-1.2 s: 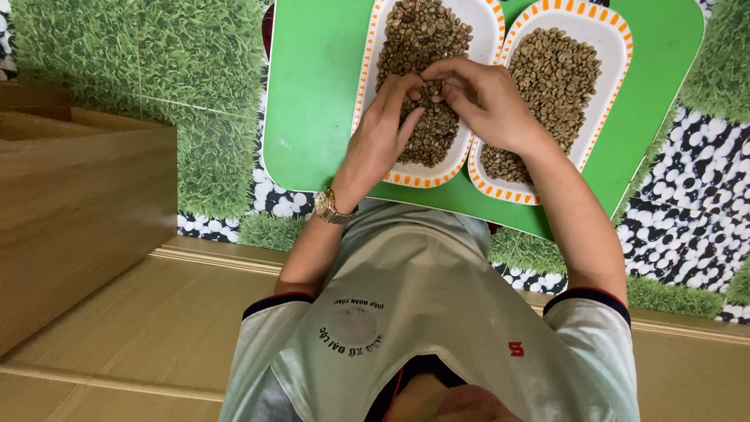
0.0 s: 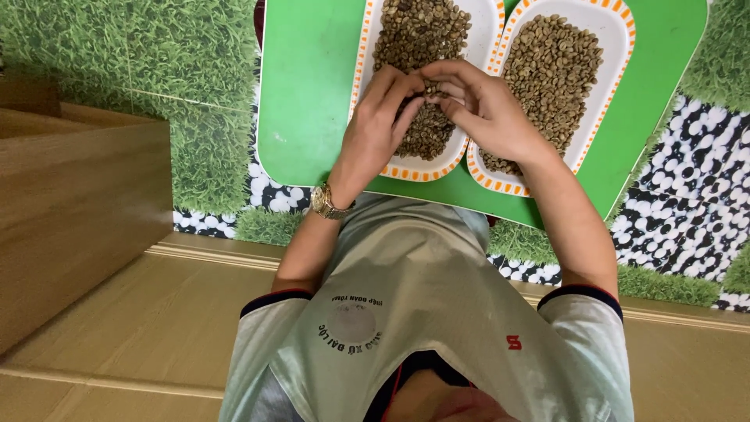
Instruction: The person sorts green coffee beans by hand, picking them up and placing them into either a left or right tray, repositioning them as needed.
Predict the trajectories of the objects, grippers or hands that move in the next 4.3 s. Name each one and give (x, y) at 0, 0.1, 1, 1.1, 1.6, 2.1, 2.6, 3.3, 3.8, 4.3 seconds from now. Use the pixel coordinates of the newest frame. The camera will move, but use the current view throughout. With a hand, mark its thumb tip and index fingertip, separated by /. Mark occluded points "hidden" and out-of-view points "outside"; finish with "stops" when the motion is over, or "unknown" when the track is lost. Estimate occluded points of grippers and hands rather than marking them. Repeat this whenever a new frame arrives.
small handful of green coffee beans: (431, 89) (432, 91) (431, 94) (431, 96) (431, 98) (497, 118) hidden hidden hidden hidden
left hand: (422, 100)/(421, 86) (422, 100)/(420, 89) (429, 106)/(422, 93) (427, 105)/(422, 96) (428, 105)/(421, 91) (490, 125)/(495, 103) (547, 143)/(573, 118) (555, 136)/(566, 118) (546, 133)/(558, 129) (535, 128)/(550, 123)
right hand: (449, 108)/(425, 71) (445, 110)/(425, 72) (446, 118)/(417, 73) (446, 120)/(415, 77) (450, 122)/(418, 80) (498, 135)/(489, 92) (566, 143)/(570, 111) (553, 151)/(560, 126) (553, 148)/(548, 134) (552, 143)/(549, 132)

